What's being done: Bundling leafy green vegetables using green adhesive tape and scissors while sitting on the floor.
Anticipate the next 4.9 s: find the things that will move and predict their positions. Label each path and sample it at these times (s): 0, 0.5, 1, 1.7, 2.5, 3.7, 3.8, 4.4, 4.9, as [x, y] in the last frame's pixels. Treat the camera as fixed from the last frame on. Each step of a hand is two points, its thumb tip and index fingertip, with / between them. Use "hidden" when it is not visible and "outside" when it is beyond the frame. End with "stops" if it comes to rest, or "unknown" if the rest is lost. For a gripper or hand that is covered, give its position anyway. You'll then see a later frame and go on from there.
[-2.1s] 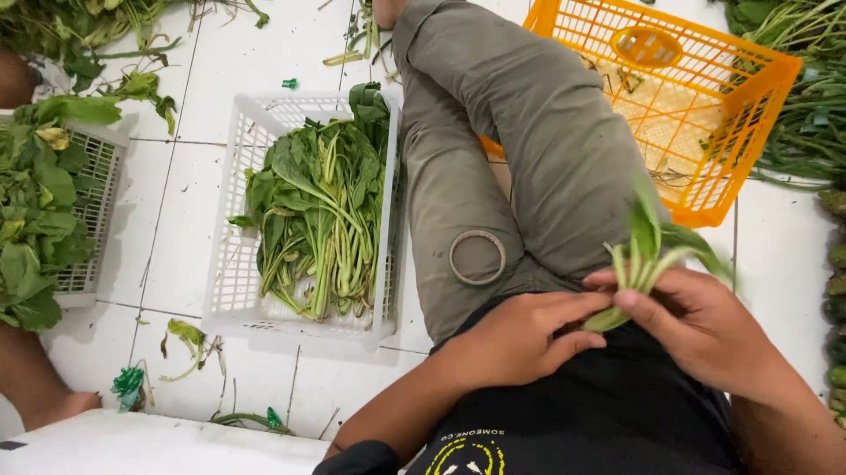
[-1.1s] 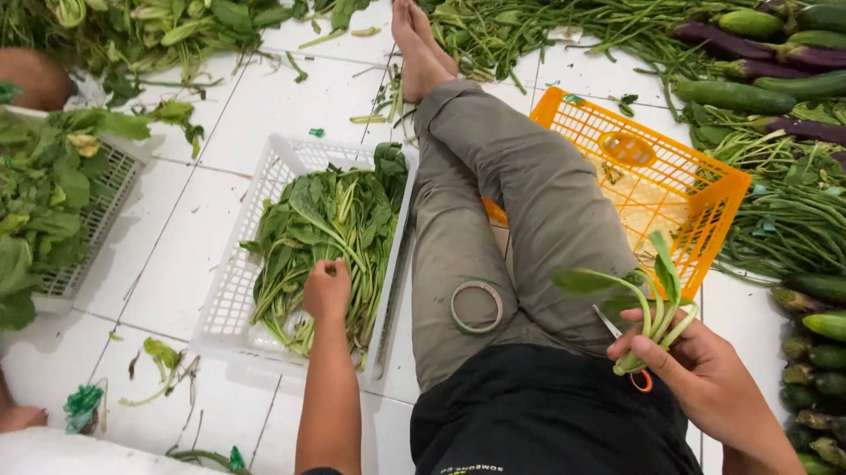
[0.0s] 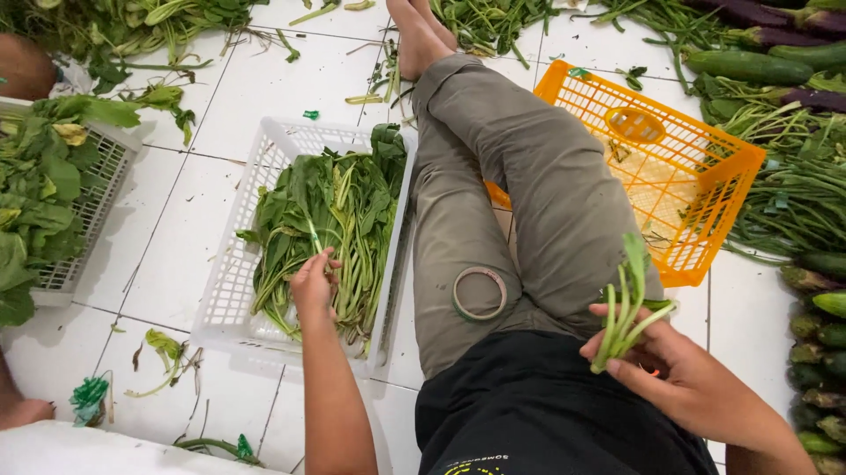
bunch of leafy greens: [627, 306] [592, 241] [507, 266] [517, 259] [519, 272] [544, 278] [559, 271] [598, 324] [546, 349]
left hand: [324, 253]/[332, 250] [499, 293]/[509, 273] [545, 302]/[546, 291] [561, 308]/[560, 308] [564, 331]/[560, 329] [557, 324]/[566, 340] [560, 332]/[558, 329] [515, 314]/[512, 293] [518, 371]/[521, 279]
right hand: [616, 371]/[593, 316] [602, 319]/[587, 300] [550, 314]/[554, 283] [581, 300]/[589, 284] [568, 320]/[566, 320] [605, 333]/[598, 311] [623, 324]/[618, 302] [736, 399]/[760, 378] [633, 379]/[626, 354]

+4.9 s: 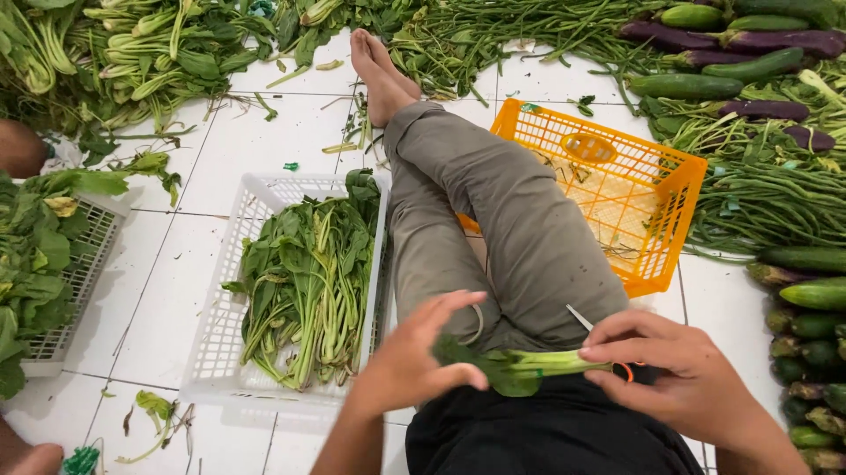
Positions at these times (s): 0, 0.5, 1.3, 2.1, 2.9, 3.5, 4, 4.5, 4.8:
bunch of leafy greens: [513, 364] [518, 360] [508, 350] [507, 342] [511, 348] [504, 338] [412, 283] [360, 315] [378, 306]
orange and black scissors: [604, 343] [604, 343] [604, 343] [604, 343] [591, 324] [595, 319] [596, 326] [586, 322] [586, 322]
left hand: [488, 389]/[483, 300] [581, 366]/[572, 368] [504, 277]/[511, 305] [503, 274]/[508, 301] [503, 276]/[508, 303] [487, 262]/[500, 292] [411, 294]/[429, 310] [357, 297]/[369, 332] [376, 305]/[384, 340]
right hand: [597, 384]/[585, 359] [593, 375]/[583, 358] [575, 349]/[576, 309] [581, 331]/[583, 316] [590, 336]/[590, 311] [597, 351]/[597, 316] [602, 350]/[597, 322] [528, 344]/[517, 330] [470, 331]/[473, 297]

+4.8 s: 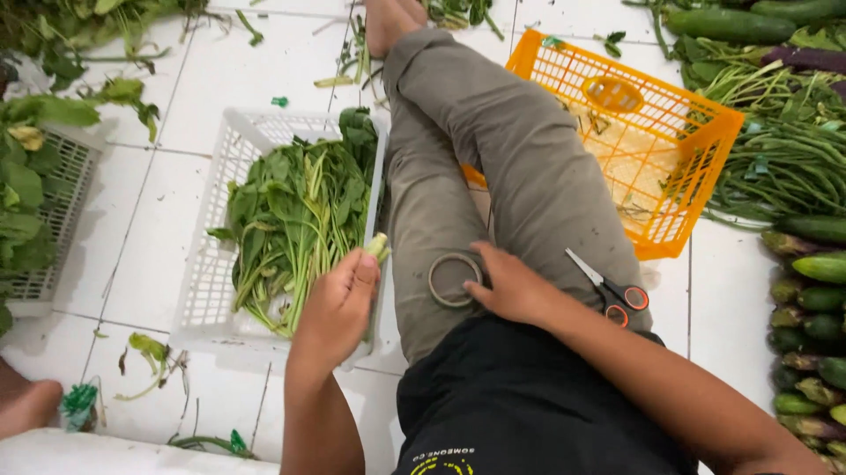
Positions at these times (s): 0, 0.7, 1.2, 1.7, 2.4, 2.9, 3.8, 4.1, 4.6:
bunch of leafy greens: [370, 257] [454, 301] [447, 317] [465, 310] stops
roll of green tape: [455, 280] [545, 331] [575, 318] [581, 317] [567, 302] [573, 296] [576, 322] [571, 327] [563, 325]
left hand: [368, 255]/[377, 292] [475, 252]/[481, 266] [558, 312]/[546, 309] [568, 327]/[555, 306] [547, 293]/[553, 271] [554, 283]/[563, 251] [567, 331]/[581, 305] [561, 331]/[573, 307] [561, 327]/[560, 314]
right hand: [467, 282]/[471, 246] [567, 323]/[556, 308] [614, 333]/[606, 316] [622, 327]/[611, 309] [601, 311]/[587, 290] [602, 324]/[585, 301] [590, 335]/[576, 323] [587, 334]/[570, 323] [581, 328]/[560, 321]

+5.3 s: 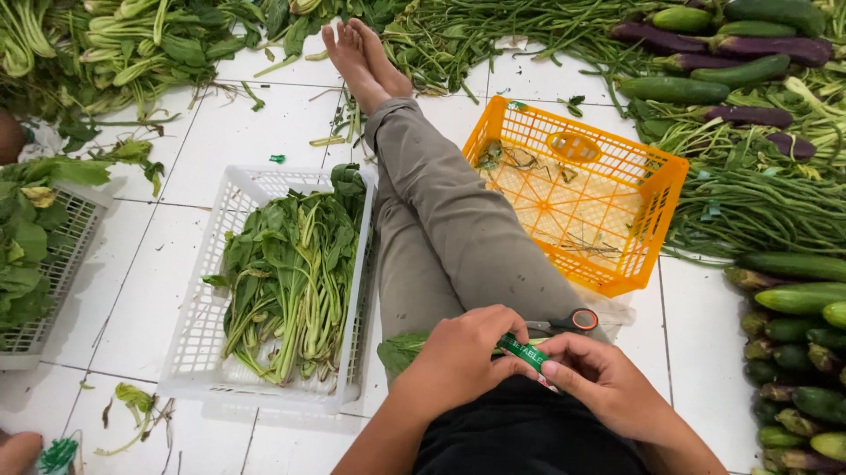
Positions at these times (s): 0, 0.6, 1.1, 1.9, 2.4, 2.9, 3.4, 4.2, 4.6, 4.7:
roll of green tape: [526, 358] [527, 350] [528, 345] [545, 352] [552, 352] [547, 345] [542, 346] [527, 336] [533, 344] [530, 346]
left hand: [524, 368]/[515, 342] [521, 364]/[512, 334] [515, 349]/[509, 345] [553, 424]/[536, 335] [547, 388]/[559, 328] [543, 389]/[555, 314] [549, 370]/[541, 304] [489, 304]/[524, 312] [527, 350]/[521, 304] [534, 355]/[525, 312]
right hand: [548, 371]/[528, 362] [540, 371]/[529, 360] [535, 380]/[532, 369] [556, 383]/[550, 368] [570, 384]/[553, 372] [562, 386]/[549, 360] [569, 394]/[541, 357] [563, 382]/[534, 349] [570, 375]/[539, 356] [564, 378]/[533, 359]

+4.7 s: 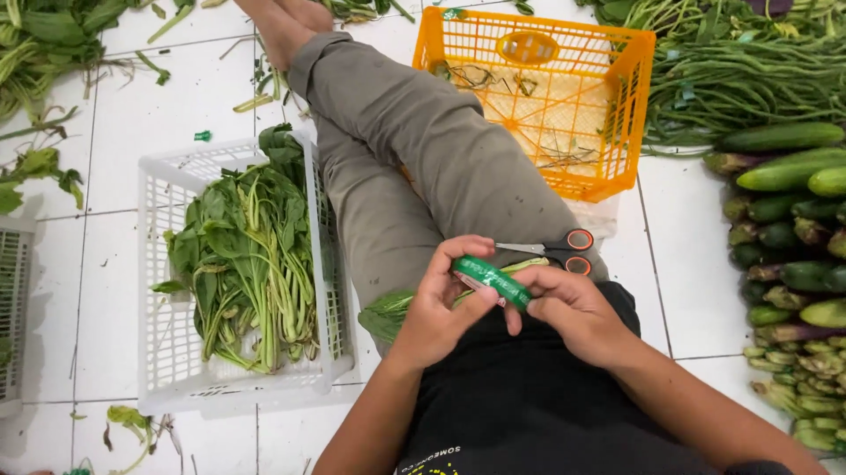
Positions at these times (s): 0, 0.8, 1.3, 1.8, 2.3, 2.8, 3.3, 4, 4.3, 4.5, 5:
roll of green tape: [492, 284] [495, 282] [499, 292] [503, 310] [499, 304] [501, 297] [488, 294] [477, 288] [469, 291] [471, 289] [480, 309]
left hand: [496, 293]/[482, 249] [459, 257]/[472, 250] [476, 285]/[489, 281] [486, 292]/[480, 303] [479, 287]/[478, 302] [502, 291]/[498, 282] [452, 249]/[419, 240] [436, 235]/[457, 260] [427, 242]/[434, 245] [428, 250]/[428, 240] [447, 272]/[444, 256]
right hand: [531, 308]/[497, 296] [523, 314]/[486, 296] [528, 309]/[505, 308] [526, 321]/[503, 324] [526, 312]/[496, 314] [527, 309]/[500, 312] [522, 326]/[462, 276] [516, 333]/[459, 274] [506, 332]/[456, 296] [508, 325]/[475, 332] [509, 337]/[464, 338]

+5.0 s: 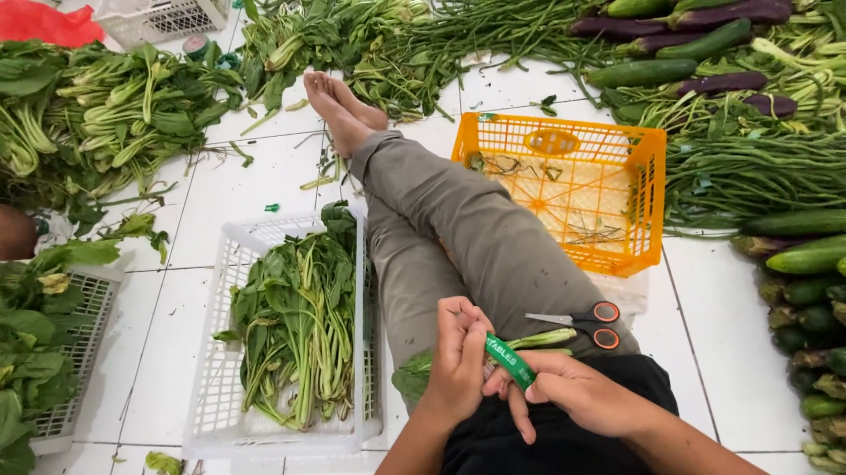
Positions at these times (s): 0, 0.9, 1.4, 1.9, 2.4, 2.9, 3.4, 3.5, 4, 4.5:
roll of green tape: [508, 363] [502, 378] [502, 378] [510, 386] [507, 377] [505, 362] [524, 371] [524, 373] [522, 371] [525, 362]
left hand: [477, 327]/[475, 312] [488, 342]/[486, 345] [491, 342]/[489, 346] [495, 345]/[494, 349] [482, 326]/[486, 340] [475, 317]/[486, 334] [516, 364]/[507, 339] [516, 364]/[504, 337] [518, 361]/[503, 341] [492, 330]/[484, 323]
right hand: [536, 391]/[493, 389] [524, 406]/[474, 395] [525, 407]/[477, 394] [538, 414]/[479, 401] [536, 414]/[469, 376] [540, 404]/[477, 368] [566, 400]/[530, 408] [568, 401]/[527, 406] [565, 394]/[540, 411] [556, 398]/[502, 381]

